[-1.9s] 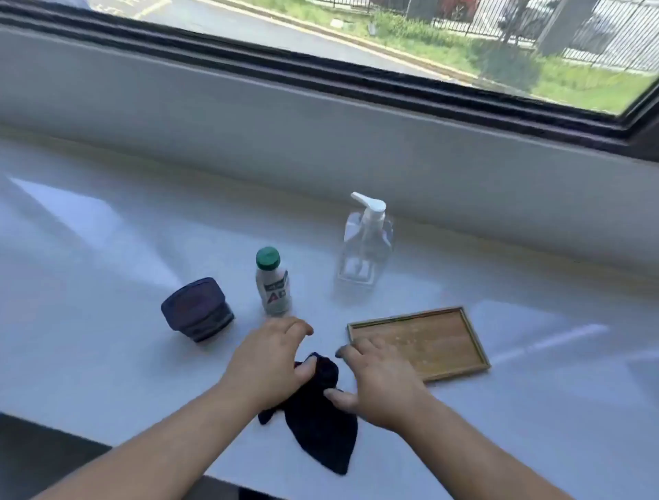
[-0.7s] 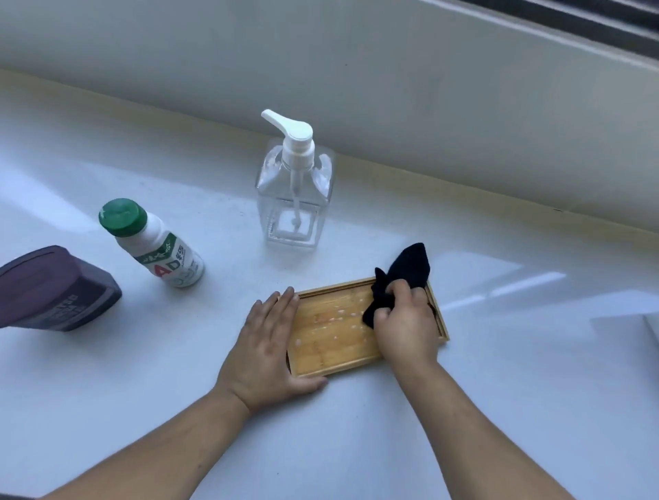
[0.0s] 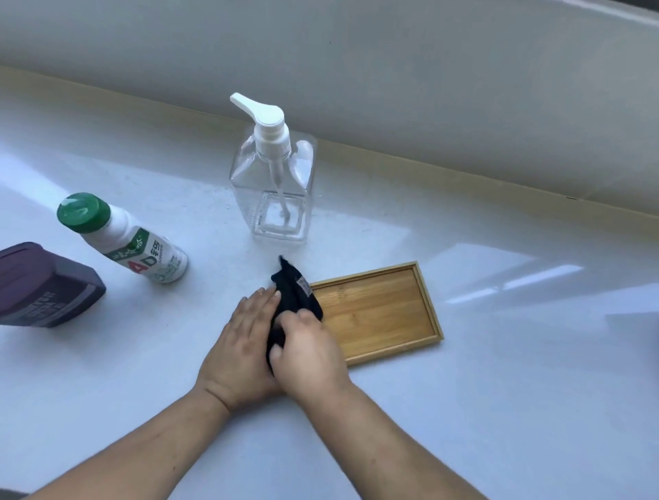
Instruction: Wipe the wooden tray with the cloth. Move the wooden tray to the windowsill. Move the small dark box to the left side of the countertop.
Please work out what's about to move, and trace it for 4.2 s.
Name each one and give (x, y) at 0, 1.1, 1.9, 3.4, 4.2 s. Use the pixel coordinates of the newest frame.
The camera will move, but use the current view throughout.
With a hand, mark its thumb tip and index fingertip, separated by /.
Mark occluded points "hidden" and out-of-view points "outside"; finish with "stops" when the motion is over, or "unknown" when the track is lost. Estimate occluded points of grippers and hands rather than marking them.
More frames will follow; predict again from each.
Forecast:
black cloth: (291, 304) (224, 366) (219, 351) stops
wooden tray: (362, 316) (362, 316) (394, 312) (523, 213) (523, 213)
left hand: (295, 358)/(276, 294) (197, 310)/(207, 303) (337, 310)/(336, 305) (488, 243)/(459, 215) outside
right hand: (283, 345)/(279, 329) (262, 363)/(261, 340) (521, 302)/(497, 299) (559, 263)/(556, 234) outside/(20, 331)

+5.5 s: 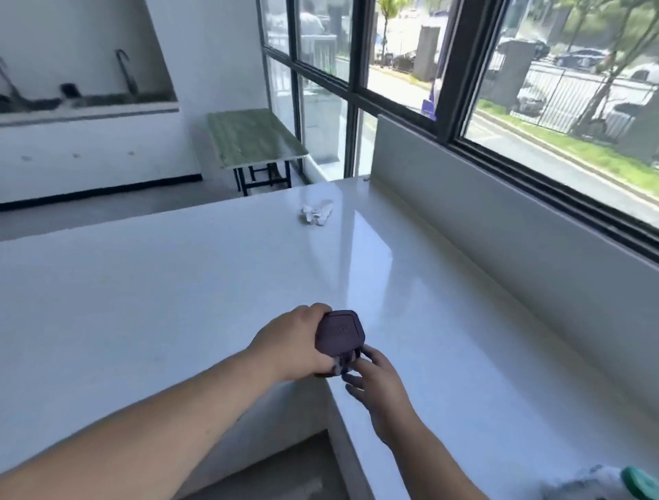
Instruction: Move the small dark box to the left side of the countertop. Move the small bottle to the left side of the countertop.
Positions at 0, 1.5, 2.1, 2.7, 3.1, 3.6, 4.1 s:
small dark purple box: (339, 340) outside hidden hidden hidden hidden hidden
left hand: (339, 362)/(336, 320) outside outside/(9, 233) outside/(287, 389) outside outside/(588, 498) (543, 464)/(559, 399)
right hand: (349, 365)/(348, 348) outside outside/(45, 230) outside outside outside outside

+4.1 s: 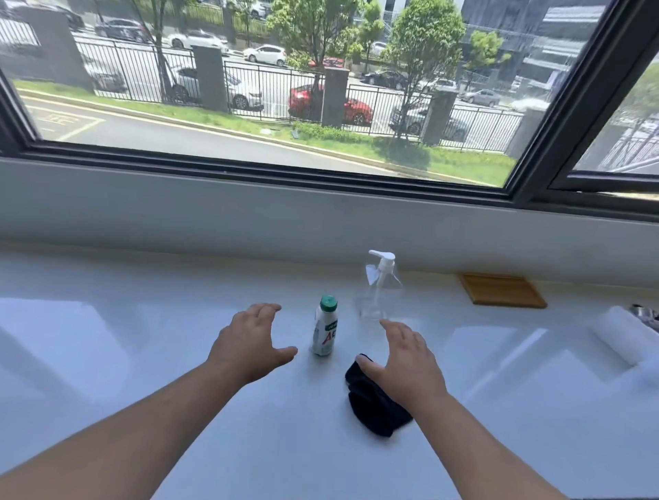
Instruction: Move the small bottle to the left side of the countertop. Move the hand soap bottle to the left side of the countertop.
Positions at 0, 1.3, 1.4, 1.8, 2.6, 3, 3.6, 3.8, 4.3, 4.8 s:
small white bottle with green cap: (325, 326) (270, 308) (234, 315) outside hidden hidden hidden hidden hidden hidden
left hand: (295, 345)/(277, 302) (285, 311)/(267, 302) (251, 317)/(230, 308) outside unknown
right hand: (360, 353)/(383, 319) (285, 324)/(284, 320) (253, 329)/(251, 324) outside unknown

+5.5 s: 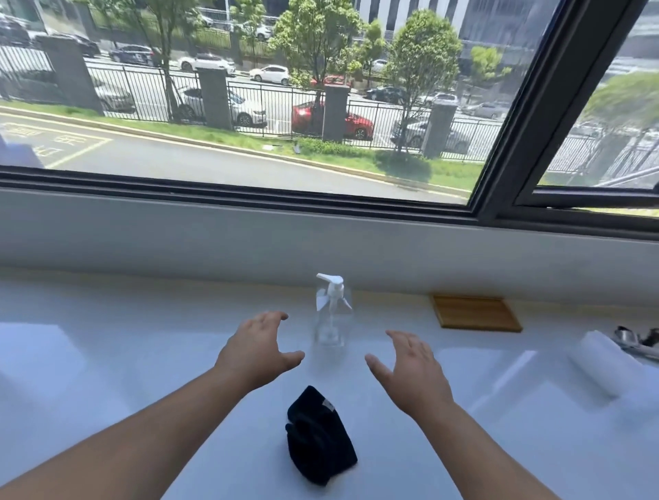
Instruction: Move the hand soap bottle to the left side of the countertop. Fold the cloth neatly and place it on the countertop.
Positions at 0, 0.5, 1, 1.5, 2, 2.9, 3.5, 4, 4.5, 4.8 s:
clear pump soap bottle: (333, 312) (333, 312) (334, 304) (292, 310) outside hidden hidden hidden hidden hidden
left hand: (300, 349)/(283, 312) (307, 329)/(295, 297) (341, 313)/(317, 278) (307, 310)/(275, 275) outside unknown
right hand: (371, 353)/(389, 330) (360, 325)/(372, 321) (362, 314)/(359, 322) (317, 308)/(308, 319) (12, 462)/(18, 483) unknown

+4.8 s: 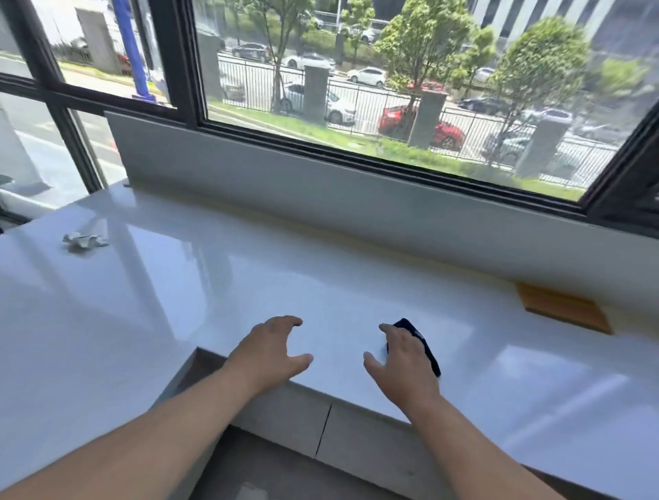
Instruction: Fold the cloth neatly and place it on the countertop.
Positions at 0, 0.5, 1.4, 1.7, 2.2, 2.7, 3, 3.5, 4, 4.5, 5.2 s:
black cloth: (420, 345) (406, 352) (429, 266) (438, 259) (455, 246) (459, 234) (460, 238) (466, 228) (456, 208) (471, 217) (454, 237)
left hand: (310, 352)/(300, 317) (405, 311)/(392, 295) (438, 243)/(425, 246) (427, 235)/(423, 235) (479, 203)/(482, 198) (485, 178)/(489, 176) (471, 180)/(474, 177) (436, 193)/(445, 188) (451, 176)/(435, 206) (474, 189)/(478, 205) (425, 203)/(426, 205)
right hand: (369, 350)/(382, 325) (424, 342)/(429, 328) (458, 226)/(445, 234) (471, 225)/(467, 232) (475, 251)/(481, 261) (474, 230)/(469, 233) (483, 225)/(472, 233) (512, 193)/(498, 201) (514, 164)/(485, 170) (546, 165)/(510, 171) (515, 219)/(516, 223)

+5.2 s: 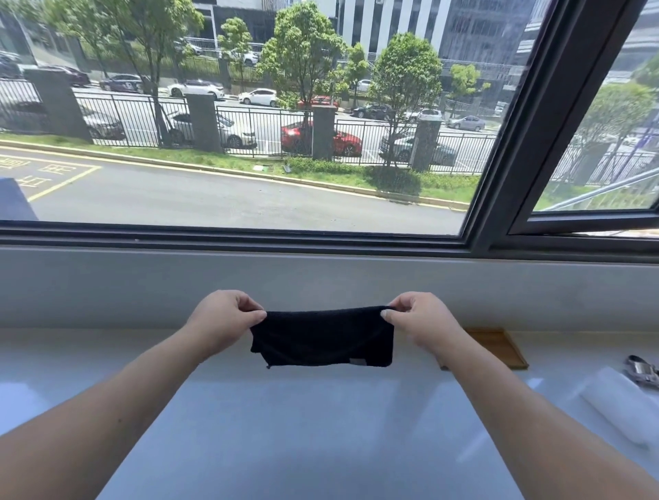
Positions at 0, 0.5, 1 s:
black cloth: (323, 336) (310, 366) (322, 326)
left hand: (260, 314)/(260, 318) (305, 314)/(298, 316) (305, 317)/(307, 312)
right hand: (384, 313)/(386, 319) (330, 313)/(330, 319) (344, 309)/(331, 299)

